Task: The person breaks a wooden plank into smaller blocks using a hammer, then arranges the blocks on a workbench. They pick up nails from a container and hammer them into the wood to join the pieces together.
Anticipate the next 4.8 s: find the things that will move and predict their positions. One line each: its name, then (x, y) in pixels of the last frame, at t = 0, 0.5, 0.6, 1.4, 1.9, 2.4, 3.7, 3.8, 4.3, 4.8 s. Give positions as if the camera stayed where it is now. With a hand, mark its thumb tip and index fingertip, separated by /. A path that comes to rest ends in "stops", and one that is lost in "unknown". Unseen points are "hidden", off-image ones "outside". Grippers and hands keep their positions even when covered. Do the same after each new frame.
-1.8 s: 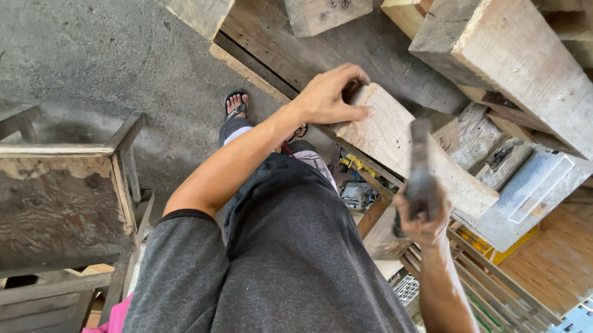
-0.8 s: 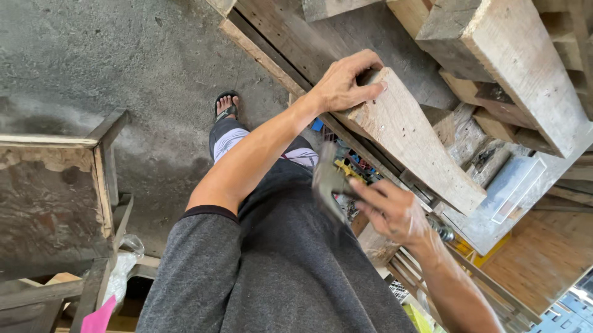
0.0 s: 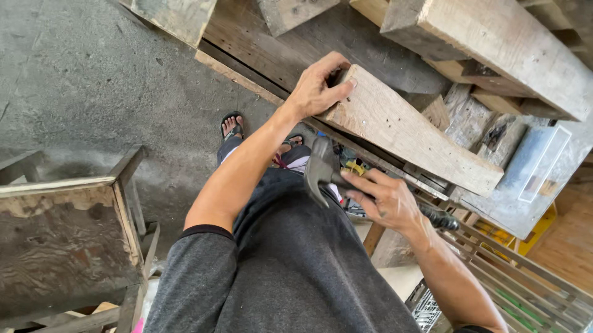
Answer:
claw hammer with black handle: (366, 190) (398, 194) (389, 183) (371, 173) (437, 182) (437, 169) (533, 256) (383, 144) (526, 235) (391, 151)
left hand: (353, 83)/(347, 68) (256, 67)/(262, 54) (275, 80)/(282, 56) (343, 81)/(349, 75) (345, 87)/(350, 77) (345, 90)/(351, 79) (334, 122)/(333, 57) (333, 120)/(334, 55) (337, 88)/(337, 47) (344, 127)/(331, 60)
right hand: (348, 197)/(345, 174) (387, 205)/(389, 186) (381, 193)/(389, 169) (366, 178)/(364, 172) (426, 197)/(450, 162) (418, 180)/(467, 158) (528, 247)/(521, 204) (374, 155)/(398, 119) (519, 233)/(568, 224) (384, 166)/(405, 142)

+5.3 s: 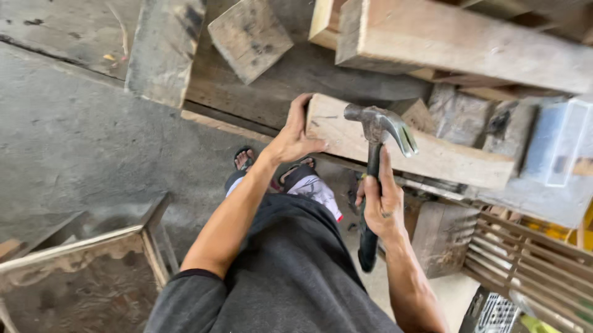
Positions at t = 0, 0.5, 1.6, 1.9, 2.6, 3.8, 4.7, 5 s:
claw hammer with black handle: (373, 168) (366, 164) (386, 174) (418, 224) (366, 148) (495, 232) (362, 150) (375, 157)
left hand: (329, 143)/(316, 91) (324, 139)/(313, 89) (325, 144)/(311, 88) (325, 142)/(313, 84) (324, 136)/(312, 78) (322, 129)/(311, 74) (318, 123)/(311, 71) (316, 134)/(304, 72)
right hand: (373, 179)/(393, 152) (361, 177)/(381, 147) (359, 183)/(362, 169) (392, 221)/(398, 200) (358, 161)/(374, 137) (443, 240)/(431, 219) (356, 158)/(377, 132) (367, 168)/(388, 145)

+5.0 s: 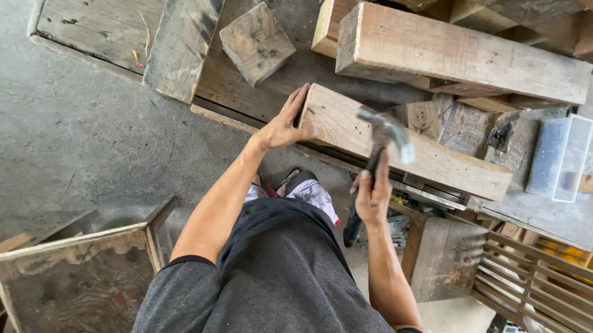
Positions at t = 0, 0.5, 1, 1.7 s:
claw hammer with black handle: (373, 162) (355, 171) (372, 253) (303, 202)
left hand: (317, 137)/(308, 81) (297, 147)/(307, 88) (304, 162)/(319, 111) (303, 161)/(320, 105)
right hand: (365, 172)/(386, 151) (347, 178)/(370, 155) (364, 256)/(400, 264) (296, 199)/(330, 216)

